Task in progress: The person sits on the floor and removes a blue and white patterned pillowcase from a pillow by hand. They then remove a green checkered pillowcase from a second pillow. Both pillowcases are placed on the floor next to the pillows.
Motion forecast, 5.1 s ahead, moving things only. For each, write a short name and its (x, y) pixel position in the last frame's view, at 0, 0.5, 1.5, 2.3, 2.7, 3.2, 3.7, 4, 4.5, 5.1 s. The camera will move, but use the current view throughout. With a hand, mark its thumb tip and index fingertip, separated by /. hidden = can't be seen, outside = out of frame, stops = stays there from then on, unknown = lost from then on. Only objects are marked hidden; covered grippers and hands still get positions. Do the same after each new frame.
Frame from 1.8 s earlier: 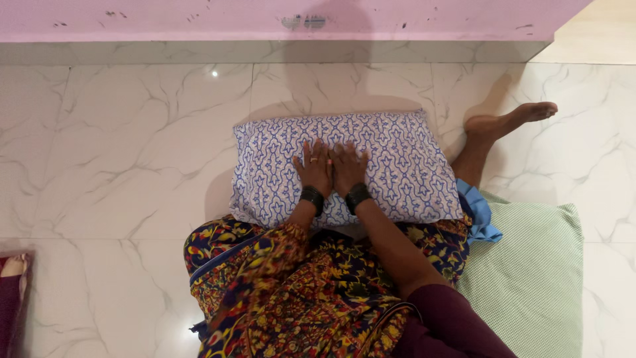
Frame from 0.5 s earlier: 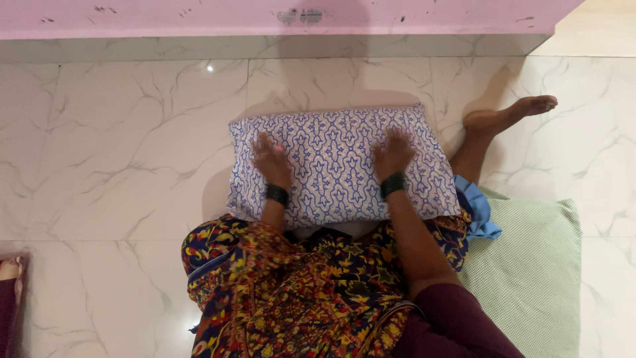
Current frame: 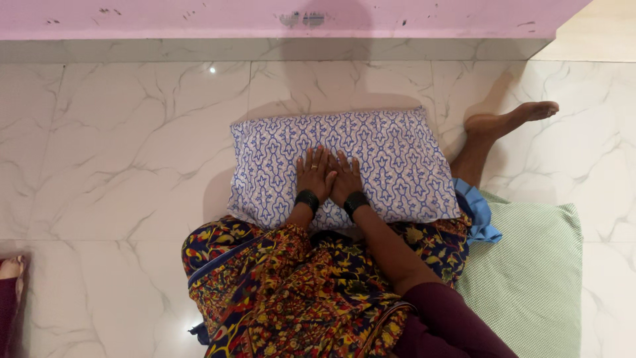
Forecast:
white pillow: hidden hidden hidden (428, 159) (427, 154) (424, 151) (423, 145) (423, 142) (424, 143) (422, 136)
left hand: (334, 170)/(325, 149) (310, 164)/(291, 145) (269, 161)/(245, 167) (207, 159)/(225, 156) (323, 161)/(317, 141) (309, 163)/(294, 144) (273, 160)/(253, 151) (269, 158)/(250, 146) (324, 160)/(309, 138) (291, 150)/(266, 136)
right hand: (324, 177)/(324, 156) (365, 160)/(378, 141) (406, 156)/(425, 160) (493, 172)/(471, 169) (348, 159)/(349, 152) (355, 156)/(368, 136) (380, 150)/(396, 134) (393, 147)/(406, 134) (347, 161)/(355, 141) (383, 145)/(392, 129)

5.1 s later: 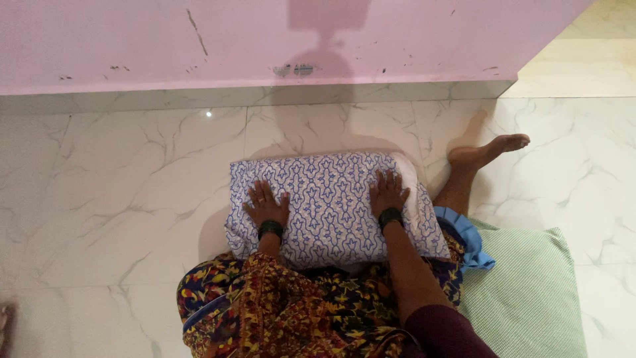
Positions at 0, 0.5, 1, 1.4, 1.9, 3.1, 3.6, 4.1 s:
left hand: (286, 194)/(262, 181) (271, 197)/(249, 192) (318, 198)/(304, 180) (317, 198)/(302, 179) (285, 199)/(262, 186) (302, 200)/(285, 182) (260, 204)/(242, 200) (250, 205)/(243, 212)
right hand: (372, 186)/(379, 171) (374, 189)/(382, 174) (352, 194)/(361, 178) (350, 194)/(356, 176) (372, 189)/(380, 172) (361, 193)/(368, 175) (386, 186)/(400, 173) (412, 189)/(419, 192)

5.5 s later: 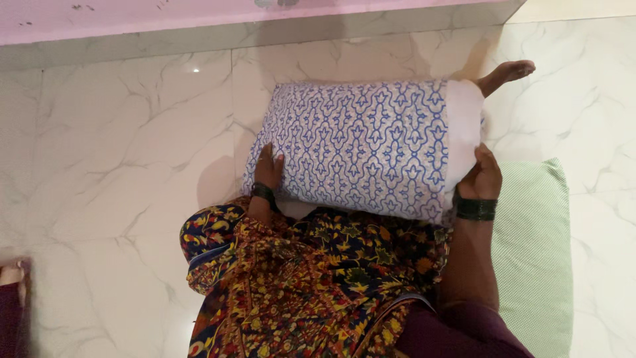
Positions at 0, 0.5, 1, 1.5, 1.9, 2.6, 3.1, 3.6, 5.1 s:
blue and white patterned pillowcase: (358, 149) (350, 158) (350, 158) (347, 159) (348, 159) (351, 161) (352, 160) (351, 160) (349, 155)
white pillow: (463, 129) (449, 145) (444, 139) (443, 145) (444, 143) (447, 145) (446, 144) (446, 143) (441, 136)
left hand: (281, 154)/(267, 142) (259, 169)/(245, 172) (260, 167)/(251, 172) (248, 165)/(251, 167) (255, 161)/(255, 175) (254, 160)/(252, 160) (255, 161)/(252, 161) (259, 160)/(252, 160) (266, 158)/(257, 158)
right hand: (479, 153)/(475, 143) (471, 165)/(469, 158) (437, 173)/(446, 157) (435, 177)/(455, 157) (435, 184)/(449, 159) (456, 218)/(487, 200) (463, 194)/(477, 189) (459, 220)/(480, 202) (436, 164)/(437, 159)

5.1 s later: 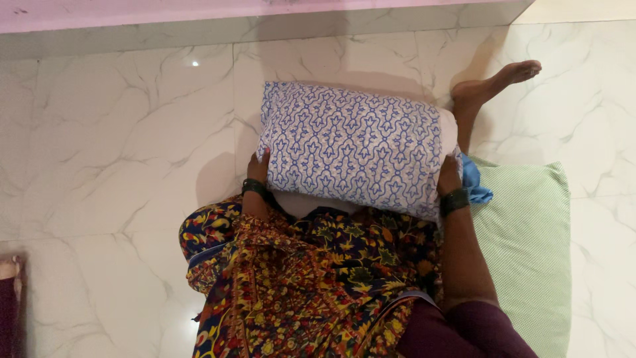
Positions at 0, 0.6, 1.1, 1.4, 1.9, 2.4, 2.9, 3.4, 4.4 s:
blue and white patterned pillowcase: (353, 147) (370, 134) (351, 154) (341, 154) (324, 157) (345, 123) (337, 120) (317, 118) (262, 106)
white pillow: (447, 132) (507, 107) (477, 106) (495, 112) (499, 139) (442, 106) (436, 111) (423, 111) (361, 125)
left hand: (269, 146)/(260, 147) (245, 146)/(259, 137) (240, 145)/(257, 139) (225, 139)/(237, 134) (157, 145)/(166, 137) (277, 179)/(262, 149) (270, 161)/(265, 157) (230, 154)/(228, 153) (340, 201)/(333, 200)
right hand: (440, 161)/(442, 155) (469, 167)/(474, 150) (466, 148)/(470, 151) (484, 141)/(475, 155) (551, 141)/(533, 137) (459, 146)/(456, 147) (435, 147)/(438, 161) (430, 146)/(439, 161) (341, 162)/(358, 174)

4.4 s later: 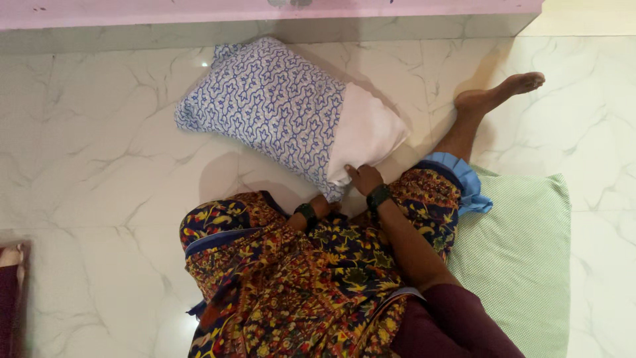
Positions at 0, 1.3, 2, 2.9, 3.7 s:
blue and white patterned pillowcase: (268, 109) (308, 127) (294, 146) (238, 93) (238, 93)
white pillow: (366, 131) (407, 129) (415, 141) (338, 145) (301, 158)
left hand: (342, 206)/(335, 204) (251, 141)/(244, 142) (167, 152)/(177, 150) (343, 168)/(333, 139) (314, 170)/(315, 165)
right hand: (344, 167)/(360, 179) (392, 129)/(436, 121) (467, 116)/(472, 116) (378, 181)/(389, 162) (404, 161)/(392, 161)

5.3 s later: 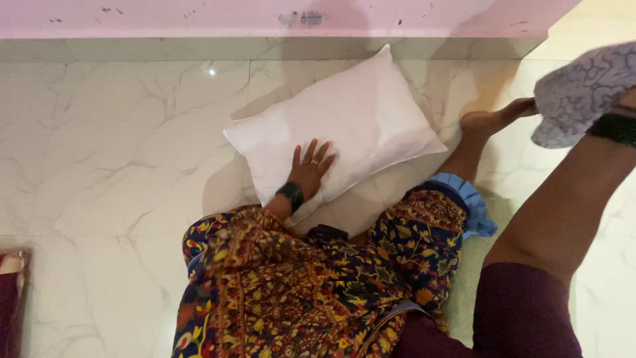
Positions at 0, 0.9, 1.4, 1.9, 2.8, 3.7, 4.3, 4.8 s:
blue and white patterned pillowcase: hidden (325, 131) (303, 137) (327, 131) (333, 143) (331, 123) stops
white pillow: (336, 134) (326, 192) stops
left hand: (319, 177)/(334, 156) (270, 163)/(272, 155) (223, 184)/(225, 169) (211, 195)/(210, 188) (184, 202)/(179, 202) (229, 145)/(217, 135) (266, 181)/(253, 174) (237, 180)/(232, 177)

